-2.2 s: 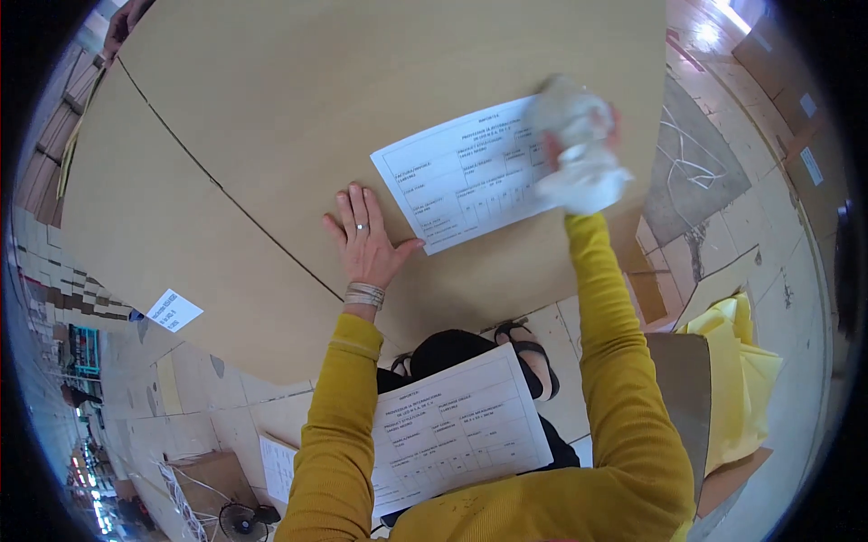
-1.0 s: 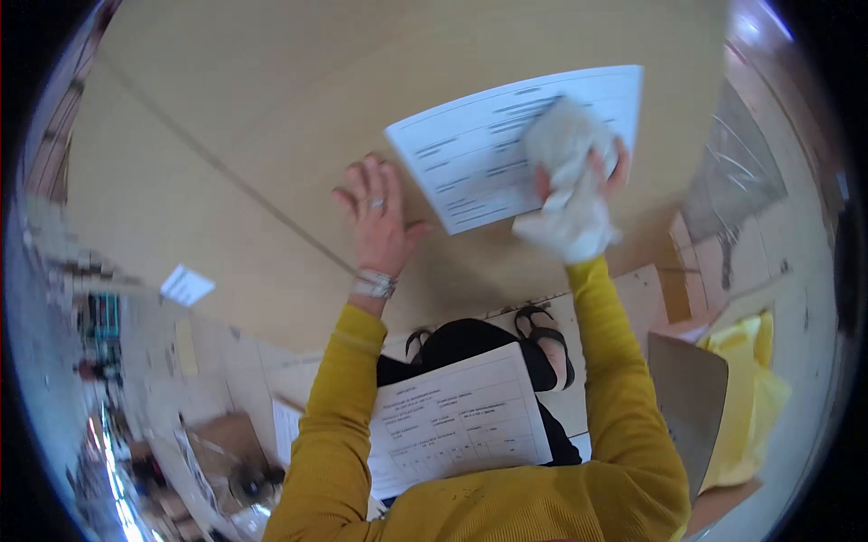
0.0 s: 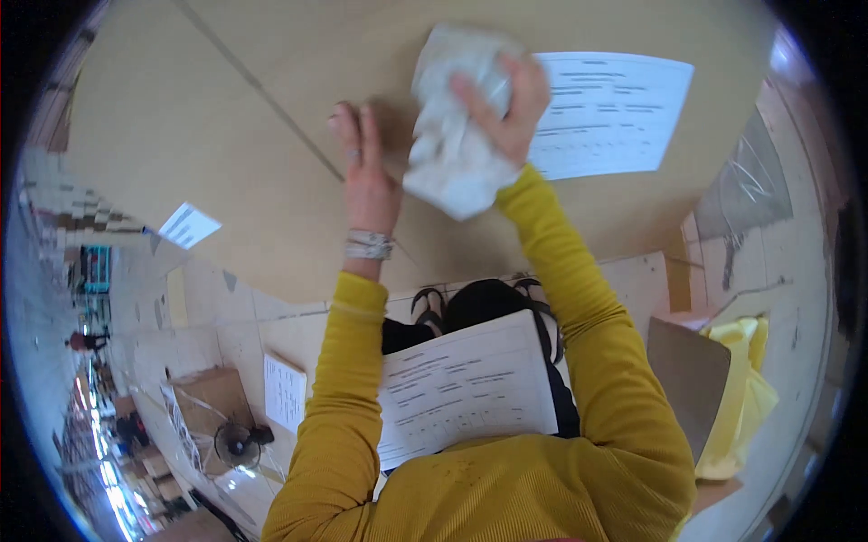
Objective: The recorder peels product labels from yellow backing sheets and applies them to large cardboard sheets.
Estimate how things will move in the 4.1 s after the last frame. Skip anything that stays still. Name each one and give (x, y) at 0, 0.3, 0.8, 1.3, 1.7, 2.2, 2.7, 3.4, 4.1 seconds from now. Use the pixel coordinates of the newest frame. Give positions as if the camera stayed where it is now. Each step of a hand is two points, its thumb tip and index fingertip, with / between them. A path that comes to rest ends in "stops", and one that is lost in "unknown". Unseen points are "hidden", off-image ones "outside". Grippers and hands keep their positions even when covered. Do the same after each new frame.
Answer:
crumpled white cloth: (461, 119) (569, 212) (626, 196) (698, 137) (684, 123) (564, 133) (458, 228) (472, 214) (490, 198)
right hand: (459, 109)/(447, 87) (556, 207)/(588, 193) (607, 179)/(654, 187) (653, 106)/(693, 113) (653, 105)/(664, 88) (551, 124)/(617, 93) (462, 236)/(464, 205) (470, 221)/(475, 187) (490, 207)/(491, 176)

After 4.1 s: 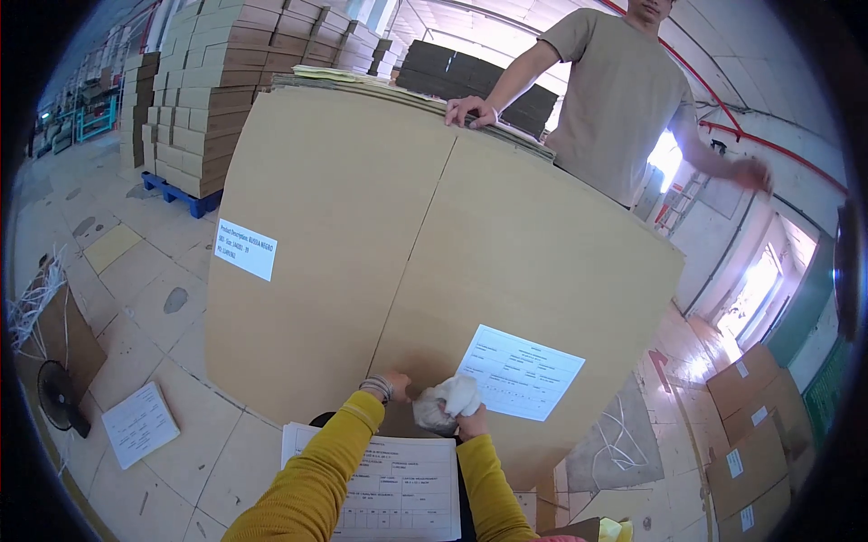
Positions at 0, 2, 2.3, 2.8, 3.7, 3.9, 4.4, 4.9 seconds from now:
stack of printed labels: (396, 491) (389, 477) (381, 481) (390, 502) (382, 495) (382, 481) (423, 514) (423, 514)
white printed label: hidden hidden hidden (383, 505) (383, 493) (384, 476) (400, 482) (340, 506)
left hand: (409, 406)/(405, 389) (320, 459)/(299, 427) (327, 466)/(306, 433) (342, 470)/(328, 439) (348, 445)/(338, 438) (344, 412)/(336, 409) (400, 397)/(399, 389) (425, 411)/(422, 403)
right hand: (445, 408)/(453, 393) (504, 388)/(523, 368) (414, 437)/(420, 414) (384, 475)/(394, 455) (410, 445)/(413, 442) (406, 422)/(409, 419) (422, 398)/(419, 391) (439, 414)/(431, 407)

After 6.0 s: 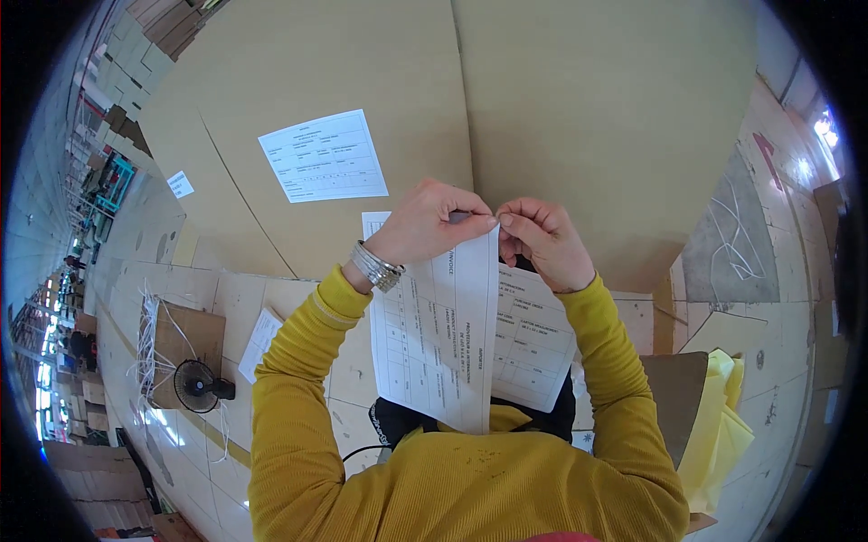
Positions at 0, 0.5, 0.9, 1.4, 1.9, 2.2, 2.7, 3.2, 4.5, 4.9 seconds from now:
white printed label: (437, 322) (435, 317) (438, 308) (507, 288) (529, 123) (579, 153) (599, 172) (602, 142) stops
yellow backing sheet: hidden hidden hidden (499, 202) (595, 207) (602, 227) (624, 266) (610, 221) (617, 220) (621, 225)
left hand: (488, 223)/(483, 224) (490, 234)/(492, 227) (484, 234)/(506, 227) (484, 187)/(483, 179) (400, 81)/(396, 75) (488, 92)/(481, 82) (514, 123)/(507, 109) (525, 102)/(499, 77) (528, 104)/(503, 79) (560, 161)/(585, 137)
right hand: (505, 218)/(497, 224) (506, 225)/(500, 236) (514, 227)/(512, 237) (533, 206)/(535, 182) (652, 216)/(655, 212) (615, 216)/(609, 204) (664, 178)/(663, 181) (658, 157)/(662, 159) (661, 156)/(667, 160) (669, 165)/(670, 167)

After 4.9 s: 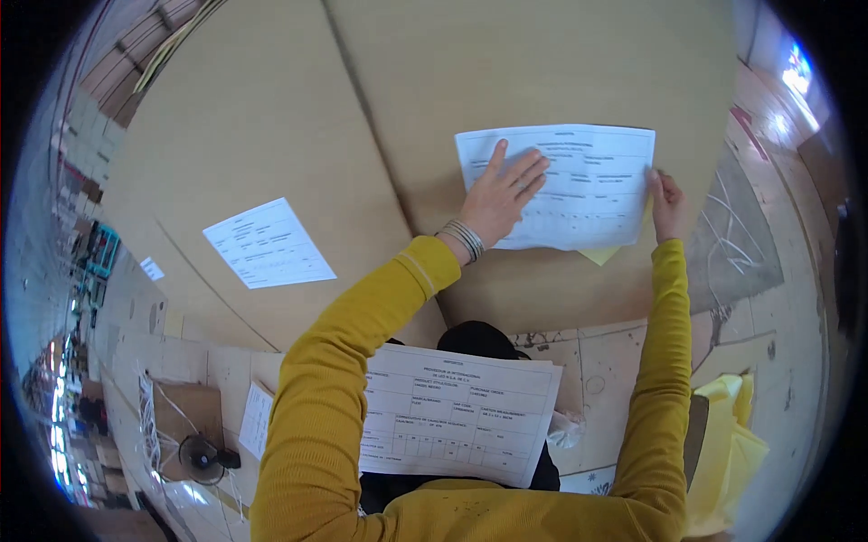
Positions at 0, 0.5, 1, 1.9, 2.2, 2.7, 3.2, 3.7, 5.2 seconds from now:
crumpled white cloth: (564, 431) (564, 431) (564, 431) (616, 286) (534, 169) (697, 154) (643, 188) (577, 220) (512, 212)
white printed label: (563, 187) (563, 170) (567, 175) (554, 169) stops
yellow backing sheet: (601, 253) (752, 334) (726, 444) hidden hidden hidden hidden hidden hidden
left hand: (514, 208)/(539, 174) (563, 222)/(590, 186) (525, 217)/(553, 188) (387, 98)/(374, 54) (399, 92)/(389, 50) (388, 88)/(383, 51) (379, 90)/(371, 49) unknown
right hand: (646, 179)/(648, 180) (781, 387)/(785, 381) (722, 497)/(731, 487) (627, 278)/(639, 261) (533, 152)/(552, 140) (689, 139)/(706, 142) (623, 181)/(638, 172) (582, 204)/(595, 193) (525, 208)/(545, 191)

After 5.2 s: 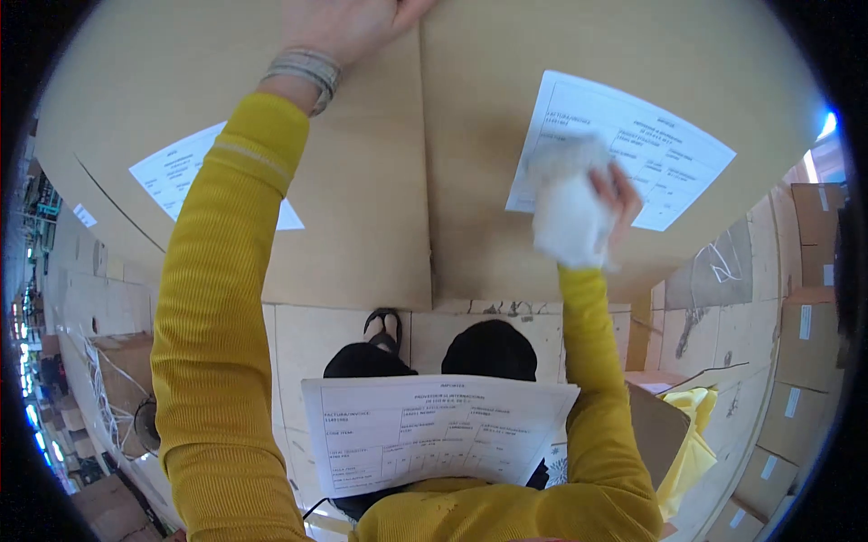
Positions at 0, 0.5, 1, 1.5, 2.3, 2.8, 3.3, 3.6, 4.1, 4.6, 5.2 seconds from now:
crumpled white cloth: (570, 201) (516, 181) (610, 255) (557, 144) (582, 339) hidden hidden hidden hidden hidden hidden
stack of printed labels: (437, 434) (437, 434) (437, 434) (437, 434) (432, 435) (424, 448) (427, 431) (415, 452) (403, 468) (397, 473) outside
white printed label: hidden hidden hidden hidden (415, 401) (428, 427) (429, 425) (422, 437) (409, 447) (406, 446) (363, 476)
left hand: outside outside outside outside (275, 364)/(274, 335) (361, 376)/(326, 327) (356, 380)/(323, 359) (350, 395)/(320, 378) (342, 407)/(316, 390) (339, 410)/(321, 393) (289, 406)/(277, 402)
right hand: (571, 189)/(598, 174) (530, 168)/(535, 138) (627, 253)/(633, 241) (555, 147)/(587, 125) (576, 347)/(590, 343) (593, 346)/(603, 322) (454, 357)/(458, 325) (377, 384)/(370, 354) (354, 398)/(349, 378) (351, 393)/(346, 387) (324, 401)/(312, 401)

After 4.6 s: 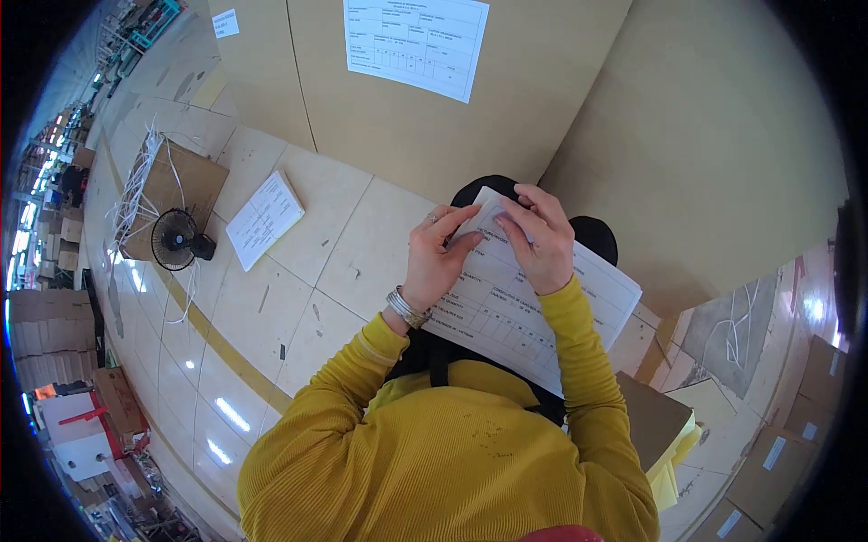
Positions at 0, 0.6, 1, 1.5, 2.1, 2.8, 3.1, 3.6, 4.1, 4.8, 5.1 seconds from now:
stack of printed labels: (526, 295) (565, 322) stops
white printed label: (522, 291) (508, 276) (529, 249) (551, 267) (547, 284) (556, 263) (552, 84) (573, 87) (627, 100) (679, 157) (705, 203)
yellow backing sheet: hidden hidden hidden hidden hidden hidden (547, 228) (526, 242) (571, 228) (656, 234) (723, 213)
left hand: (476, 237)/(478, 209) (488, 178)/(487, 166) (566, 139)/(566, 129) (654, 193)/(647, 187) (645, 203)/(636, 197) (621, 196)/(641, 198) (562, 78)/(542, 64) (574, 68)/(561, 62) (626, 85)/(621, 69) (658, 51)/(652, 34) (686, 87)/(686, 65)
right hand: (504, 221)/(511, 208) (533, 181)/(537, 169) (598, 184)/(607, 175) (676, 198)/(663, 196) (662, 206)/(651, 207) (661, 202)/(650, 207) (644, 178)/(655, 160) (594, 170)/(588, 104) (641, 180)/(694, 141) (713, 274)/(707, 261) (709, 257)/(710, 243)

